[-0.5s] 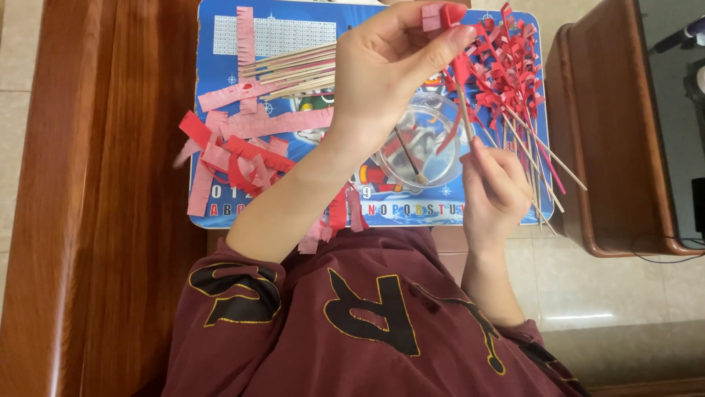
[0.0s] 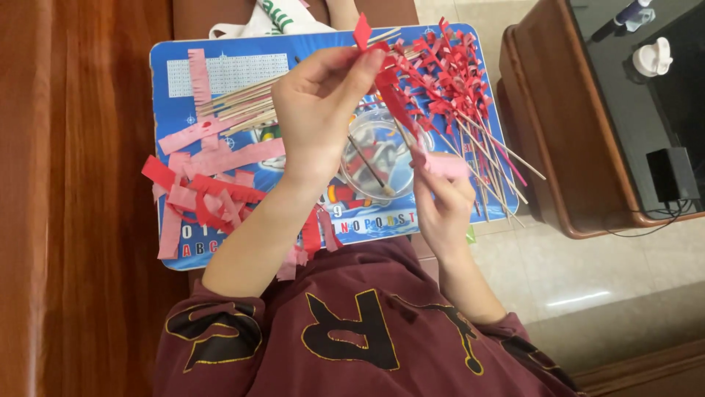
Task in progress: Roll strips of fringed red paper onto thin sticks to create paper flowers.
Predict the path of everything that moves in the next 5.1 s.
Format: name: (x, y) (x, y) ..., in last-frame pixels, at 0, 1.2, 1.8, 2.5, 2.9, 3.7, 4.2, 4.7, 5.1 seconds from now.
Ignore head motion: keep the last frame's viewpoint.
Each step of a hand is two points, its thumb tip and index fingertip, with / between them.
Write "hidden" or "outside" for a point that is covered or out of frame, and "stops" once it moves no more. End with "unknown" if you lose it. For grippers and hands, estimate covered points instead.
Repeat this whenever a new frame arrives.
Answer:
thin wooden stick: (397, 116) (390, 109) (390, 112) (387, 108) (368, 98) (375, 95) (378, 95) stops
fringed red paper strip: (389, 90) (372, 89) (378, 86) (390, 91) (370, 80) (365, 77) (366, 72) (365, 71) (377, 77)
left hand: (372, 60)/(370, 55) (376, 74)/(364, 45) (393, 89)/(372, 36) (384, 89)/(383, 79) (361, 78)/(363, 69) (378, 90)/(380, 76) (383, 100)/(371, 63) (395, 110)/(381, 66) (391, 107)/(388, 97)
right hand: (415, 171)/(415, 152) (415, 169)/(411, 157) (413, 171)/(413, 160) (411, 174)/(413, 153) (411, 179)/(403, 163) (410, 169)/(408, 150) (412, 170)/(407, 156) (415, 167)/(414, 154) (416, 167)/(415, 149)

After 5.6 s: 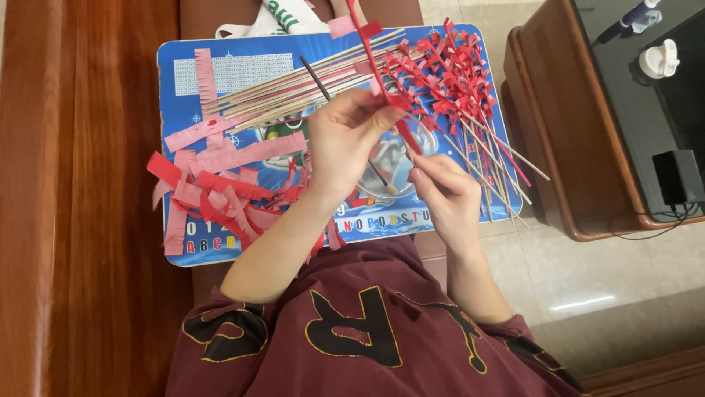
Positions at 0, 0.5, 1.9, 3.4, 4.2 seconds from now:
thin wooden stick: (387, 97) (404, 102) (304, 110) (321, 91) (359, 102)
fringed red paper strip: (380, 79) (396, 77) (253, 77) (251, 71) (316, 76)
left hand: (398, 112)/(393, 101) (406, 118)/(408, 109) (302, 110)/(275, 62) (281, 85)/(266, 68) (358, 104)/(340, 79)
right hand: (414, 173)/(411, 155) (419, 162)/(420, 147) (412, 141)/(406, 135) (475, 118)/(456, 125) (407, 146)/(393, 141)

